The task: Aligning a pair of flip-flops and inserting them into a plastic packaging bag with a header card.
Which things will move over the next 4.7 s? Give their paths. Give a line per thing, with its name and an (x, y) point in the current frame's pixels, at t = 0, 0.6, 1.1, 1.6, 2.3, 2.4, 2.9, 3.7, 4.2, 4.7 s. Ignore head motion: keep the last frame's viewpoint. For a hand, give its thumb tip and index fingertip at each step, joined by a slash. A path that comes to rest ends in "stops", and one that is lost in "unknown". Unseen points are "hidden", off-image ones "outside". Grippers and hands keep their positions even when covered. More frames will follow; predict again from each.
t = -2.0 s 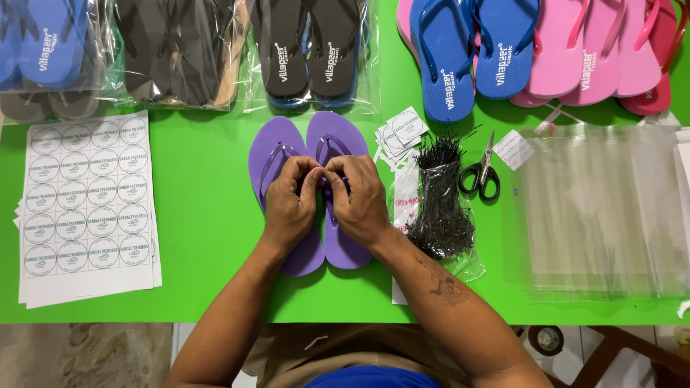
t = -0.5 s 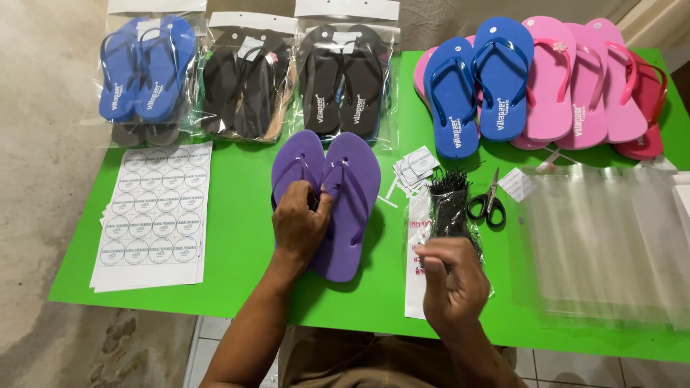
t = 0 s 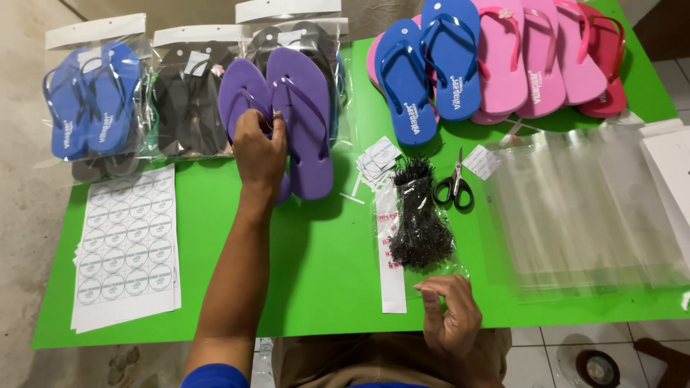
clear plastic bag with white header card: (593, 207) (593, 207) (593, 207) (593, 207) (601, 203) (602, 204) (596, 203) (538, 219) (488, 232) (286, 228)
left hand: (278, 114)/(270, 129) (320, 143)/(303, 127) (480, 291)/(495, 250) (501, 290)/(498, 261) (487, 290)/(495, 263) (487, 288)/(493, 265) (532, 219)/(521, 230) (543, 215)/(530, 221) (412, 287)/(421, 280) (184, 238)/(193, 244)
right hand: (428, 294)/(419, 292) (422, 290)/(416, 291) (518, 235)/(547, 233) (518, 235)/(533, 241) (527, 227)/(538, 238) (530, 228)/(541, 240) (546, 231)/(552, 241) (620, 310)/(518, 247) (616, 261)/(610, 253) (375, 249)/(379, 235)

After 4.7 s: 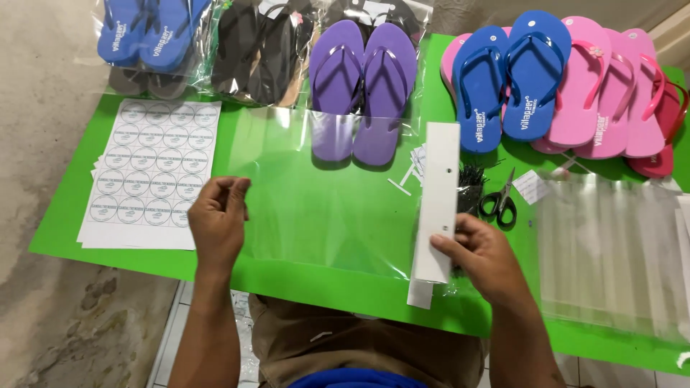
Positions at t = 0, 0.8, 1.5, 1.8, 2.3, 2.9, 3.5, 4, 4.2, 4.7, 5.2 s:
pair of purple flip-flops: (360, 94) (360, 94) (360, 94) (360, 94) (360, 94) (372, 68) (430, 78) (434, 78) (420, 82) stops
clear plastic bag with white header card: (343, 197) (292, 191) (293, 189) (293, 198) (287, 203) stops
left hand: (241, 180)/(246, 188) (388, 183)/(365, 152) (365, 177)/(352, 152) (343, 182)/(338, 142) (321, 118)/(297, 116) (327, 112)/(319, 109) (394, 161)/(373, 114) (398, 161)/(386, 146) (394, 158)/(381, 145) (399, 162)/(383, 147) (400, 163)/(384, 150)
right hand: (433, 241)/(435, 228) (365, 218)/(370, 236) (369, 197)/(362, 213) (368, 207)/(366, 224) (391, 174)/(403, 166) (388, 138)/(396, 133) (429, 143)/(429, 146) (446, 160)/(442, 161) (436, 163)/(433, 163) stops

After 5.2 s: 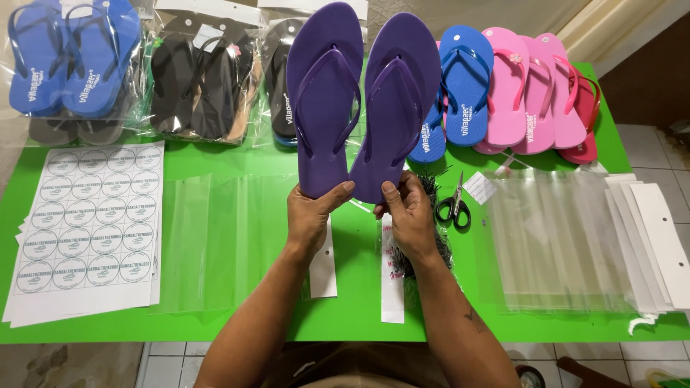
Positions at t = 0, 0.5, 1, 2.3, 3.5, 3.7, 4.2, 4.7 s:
pair of purple flip-flops: (361, 105) (359, 106) (408, 156) (450, 174) (458, 165) (458, 165) (419, 182) (405, 203)
left hand: (355, 185)/(338, 173) (355, 187)/(338, 175) (366, 221)/(359, 200) (334, 194)/(313, 190) (332, 209)/(327, 205) (322, 208)/(324, 201) (302, 197)/(306, 195) (303, 186)/(301, 177)
right hand: (389, 182)/(385, 181) (385, 182)/(383, 183) (520, 124)/(477, 121) (517, 159)/(509, 162) (528, 158)/(519, 155) (527, 158)/(519, 155) (481, 167)/(475, 167) (462, 185)/(460, 190)

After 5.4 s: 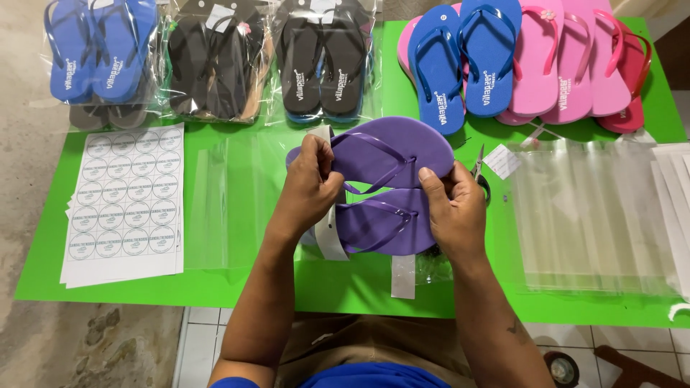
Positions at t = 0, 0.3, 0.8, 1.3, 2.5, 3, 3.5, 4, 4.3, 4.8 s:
pair of purple flip-flops: (372, 189) (366, 198) (356, 215) (336, 216) (308, 235) (311, 238) (306, 230) (299, 218) (300, 217) (287, 208)
clear plastic bag with white header card: (267, 202) (265, 203) (272, 197) (274, 188) (261, 207) (267, 205) (270, 205) (279, 210) stops
left hand: (331, 176)/(328, 161) (331, 179)/(329, 163) (327, 183)/(324, 168) (335, 197)/(336, 187) (289, 288)/(284, 294) (291, 292)/(287, 299) (291, 289)/(285, 295) (305, 299)/(298, 308) (303, 306)/(295, 314) (301, 305)/(294, 314)
right hand: (424, 165)/(422, 173) (423, 176)/(421, 187) (420, 194)/(408, 229) (373, 211)/(374, 237) (369, 214)/(352, 217) (372, 220)/(372, 235) (353, 273)/(375, 226) (342, 263)/(351, 242) (354, 246)/(353, 235) (345, 250)/(359, 229)

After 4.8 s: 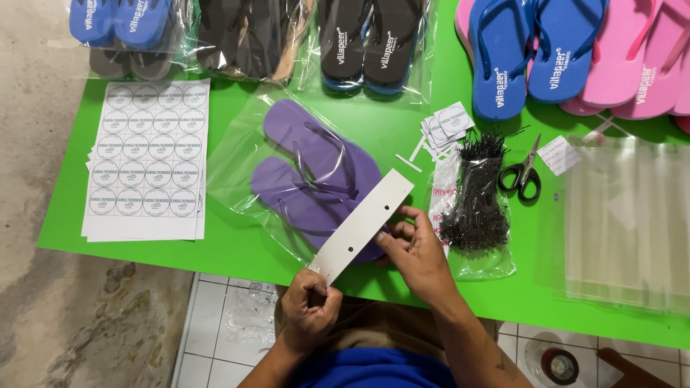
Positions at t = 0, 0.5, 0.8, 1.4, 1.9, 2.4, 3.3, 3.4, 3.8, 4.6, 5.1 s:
pair of purple flip-flops: (319, 183) (308, 183) (307, 181) (307, 179) (312, 178) (313, 178) (304, 176) (299, 180) (288, 180) (299, 185) (294, 186)
clear plastic bag with white header card: (307, 182) (304, 183) (304, 182) (308, 178) (311, 181) (315, 187) (309, 181) (307, 184) (302, 188) (312, 197) (309, 196)
left hand: (327, 285)/(319, 295) (326, 286)/(317, 294) (327, 285)/(318, 293) (368, 256)/(369, 235) (378, 221)/(380, 227) (380, 225)/(366, 204) (361, 253)/(361, 272) (359, 253)/(362, 274) (369, 258)/(367, 280) (241, 156)/(216, 153) (222, 160)/(220, 163)
right hand: (379, 235)/(393, 212) (351, 273)/(362, 263) (358, 260)/(371, 250) (376, 237)/(396, 201) (390, 221)/(399, 228) (387, 233)/(398, 230) (377, 247)/(394, 255) (375, 238)/(359, 215) (351, 240)/(354, 212) (354, 247)/(364, 213) (359, 243)/(362, 213)

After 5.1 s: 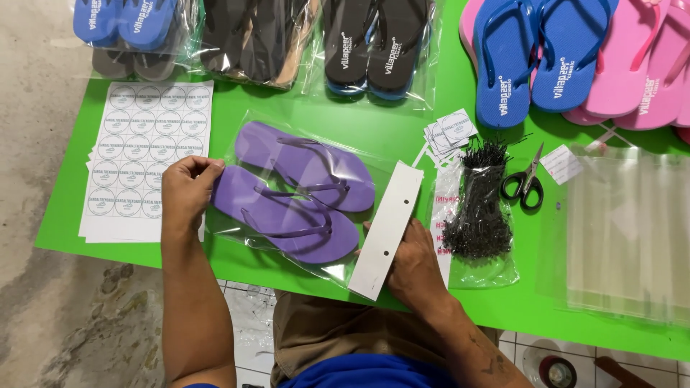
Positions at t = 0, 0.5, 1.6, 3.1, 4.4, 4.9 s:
small square logo label: (457, 125) (457, 125) (457, 124) (402, 271) (351, 219) (351, 219)
left hand: (224, 164)/(222, 167) (336, 211)/(313, 182) (326, 261)/(311, 242) (392, 275)/(387, 270) (380, 288)/(377, 273) (412, 306)/(378, 243)
right hand: (361, 250)/(364, 220) (378, 251)/(384, 245) (455, 142)/(460, 102) (409, 283)/(400, 284) (355, 227)/(382, 245) (374, 217)/(376, 186)

